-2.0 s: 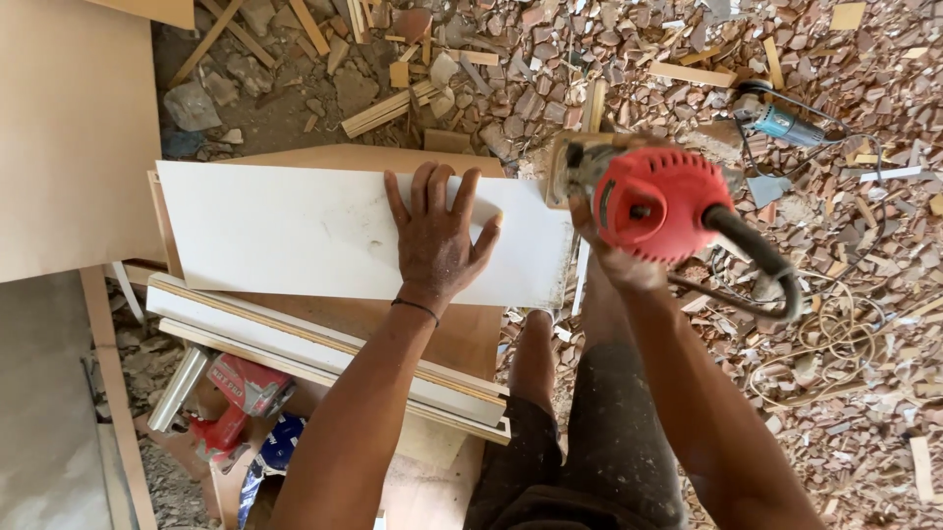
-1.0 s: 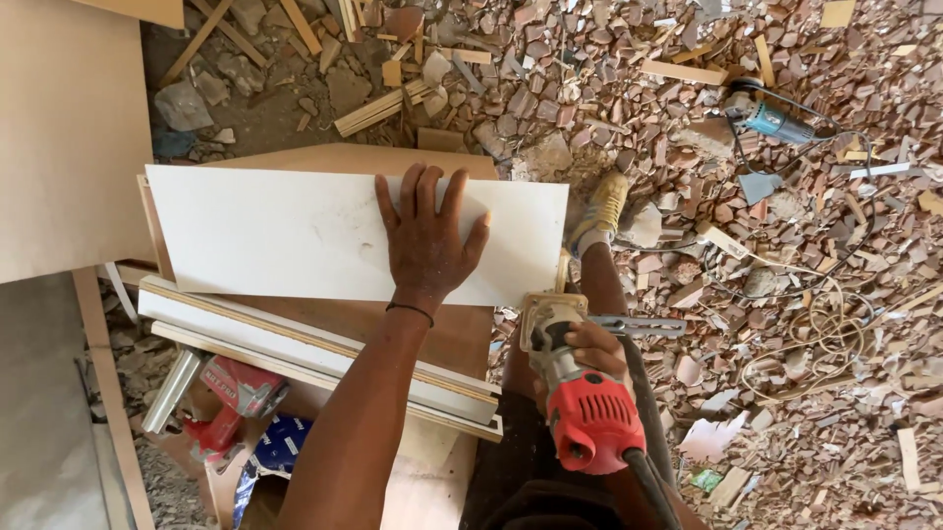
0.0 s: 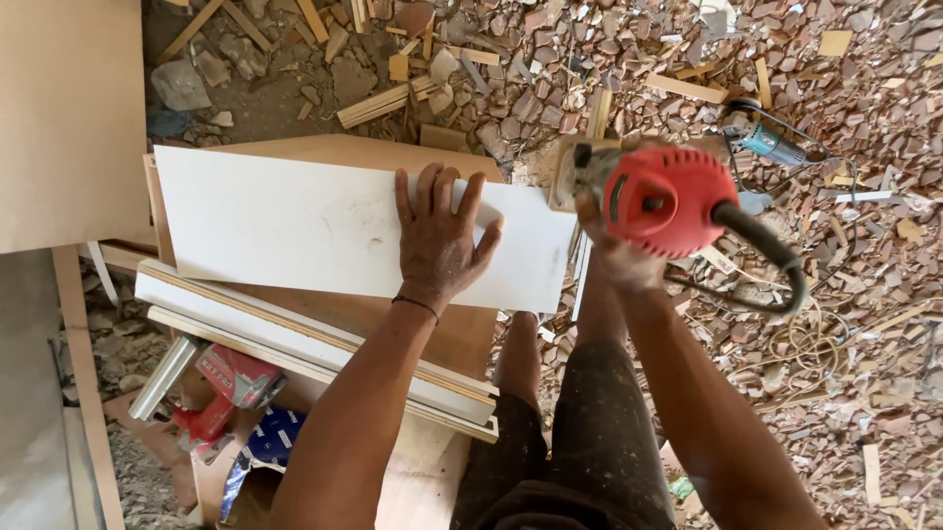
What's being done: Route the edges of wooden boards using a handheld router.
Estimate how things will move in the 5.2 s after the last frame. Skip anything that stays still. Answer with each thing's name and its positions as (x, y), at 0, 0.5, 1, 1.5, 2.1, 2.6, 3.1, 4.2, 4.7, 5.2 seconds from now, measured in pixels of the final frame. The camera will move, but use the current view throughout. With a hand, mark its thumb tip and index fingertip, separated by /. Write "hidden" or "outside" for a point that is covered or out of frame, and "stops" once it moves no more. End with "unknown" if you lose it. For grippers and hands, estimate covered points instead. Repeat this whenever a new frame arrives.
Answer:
red handheld router: (645, 194) (745, 184) (664, 234) (652, 241) (614, 232) (543, 219) (401, 188) (173, 97) (66, 108) (171, 146)
long white laminated board: (365, 230) (357, 223) (335, 226) (341, 228) (332, 226) (331, 231) (312, 230) (329, 219) (334, 226) (324, 218)
left hand: (499, 221)/(476, 176) (492, 216)/(471, 173) (490, 223)/(474, 174) (372, 223)/(317, 236) (364, 223)/(316, 235) (364, 226)/(317, 227) (357, 227)/(302, 224) (366, 219)/(311, 215) (366, 220)/(309, 219) (360, 219)/(303, 217)
right hand: (587, 193)/(612, 167) (653, 202)/(699, 141) (642, 261)/(628, 227) (633, 271)/(608, 232) (592, 250)/(569, 221) (520, 236)/(491, 211) (396, 213)/(357, 182) (216, 157)/(140, 121) (99, 145)/(41, 105) (193, 199)/(133, 147)

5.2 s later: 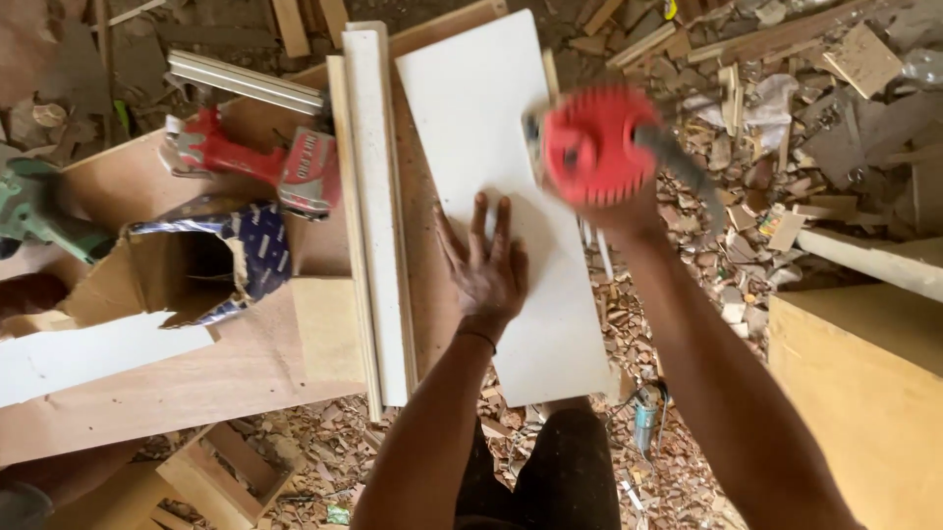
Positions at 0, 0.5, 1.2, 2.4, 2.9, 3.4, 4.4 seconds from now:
red handheld router: (592, 144) (653, 488) (640, 472) outside (655, 162) (735, 432) outside
long white laminated board: (508, 213) (515, 227) (519, 217) (475, 170) (505, 210) (499, 272) outside
left hand: (519, 241)/(505, 200) (504, 240)/(492, 200) (500, 240)/(487, 199) (519, 238)/(506, 194) (518, 235)/(503, 192) (527, 346)/(470, 326) outside
right hand: (542, 170)/(577, 105) (621, 475)/(640, 456) (609, 461)/(633, 440) outside (605, 164)/(641, 124) (675, 430)/(698, 410) (709, 529)/outside

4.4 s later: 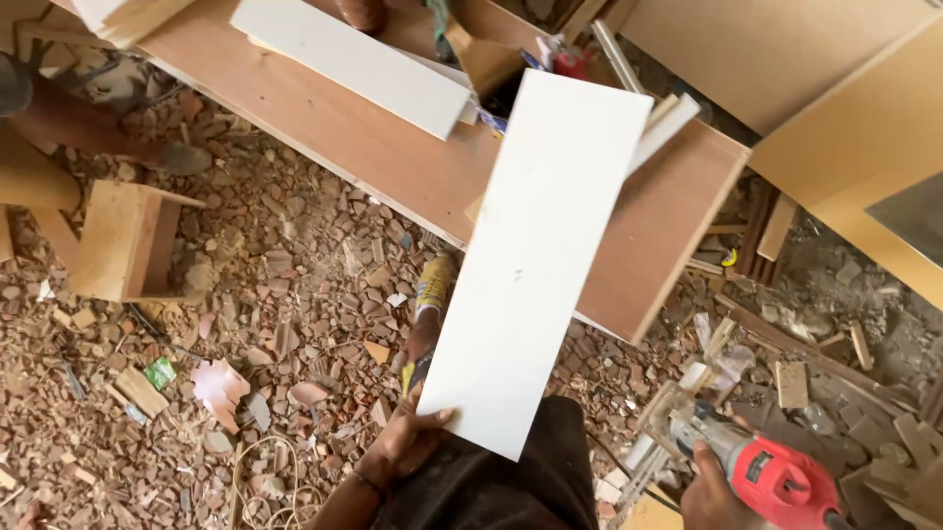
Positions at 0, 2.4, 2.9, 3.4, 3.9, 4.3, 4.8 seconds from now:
red handheld router: (754, 468) (699, 392) (607, 300) (677, 422) (729, 503) (677, 498) (653, 482)
long white laminated board: (530, 265) outside outside outside hidden hidden hidden
shorter white laminated board: hidden outside (188, 48) (425, 155) (626, 247) (620, 237) (649, 239)
left hand: (451, 414)/(455, 380) (169, 61)/(174, 64) (221, 200)/(225, 184) unknown
right hand: (705, 449)/(703, 443) (682, 398)/(670, 398) (567, 292)/(560, 276) (628, 395)/(658, 387) (677, 465)/(726, 463) (639, 465)/(680, 465) (622, 440)/(670, 458)

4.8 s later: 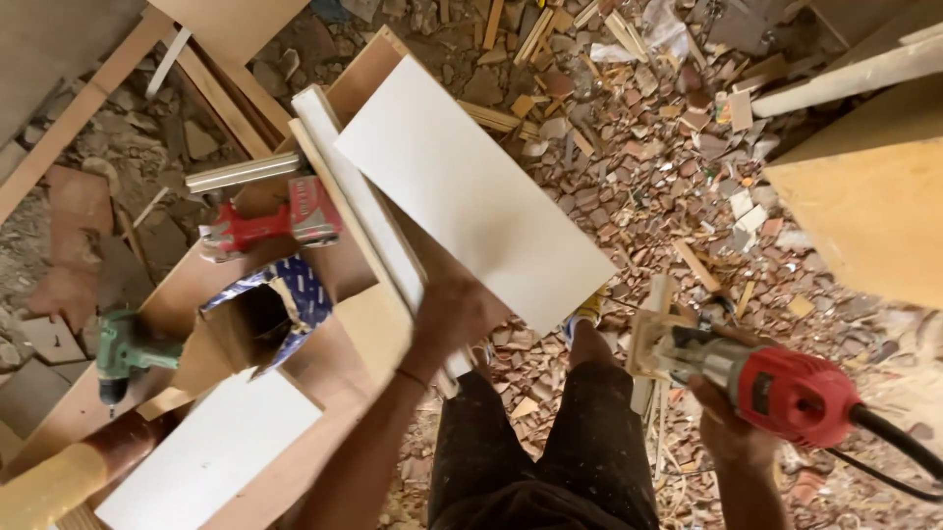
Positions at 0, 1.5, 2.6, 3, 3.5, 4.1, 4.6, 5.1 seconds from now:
red handheld router: (759, 383) (559, 407) (552, 376) (570, 352) (653, 287) (538, 383) (576, 351) (661, 273)
left hand: (488, 302)/(477, 302) (566, 239)/(577, 203) (569, 232)/(574, 209) stops
right hand: (693, 381)/(738, 340) (554, 416)/(589, 406) (527, 342)/(575, 344) (545, 335)/(583, 336) (599, 288)/(641, 288) (518, 360)/(560, 360) (556, 337)/(589, 328) (621, 253)/(648, 247)

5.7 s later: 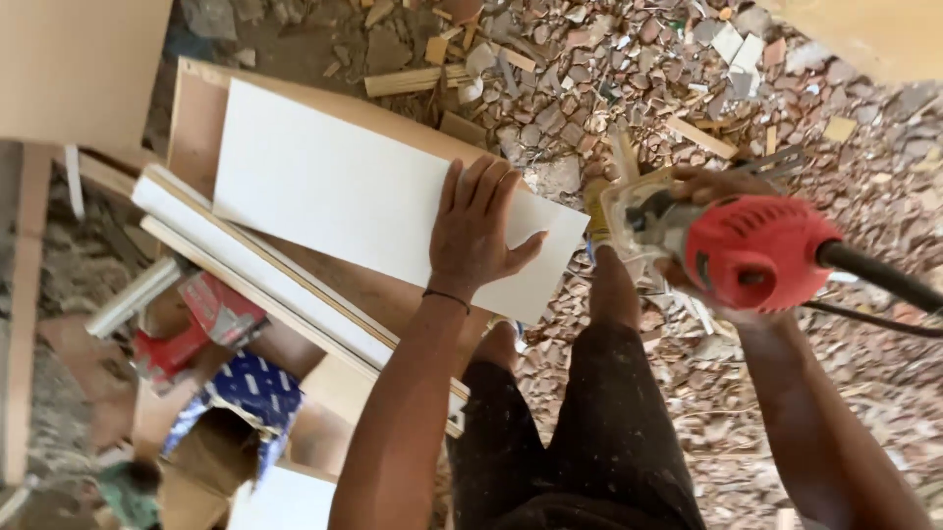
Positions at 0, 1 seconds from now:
red handheld router: (729, 246) (655, 269)
shorter white laminated board: (390, 199) (371, 206)
left hand: (540, 234)/(514, 173) (397, 207)/(331, 221)
right hand: (623, 250)/(658, 197) (626, 278)/(613, 247)

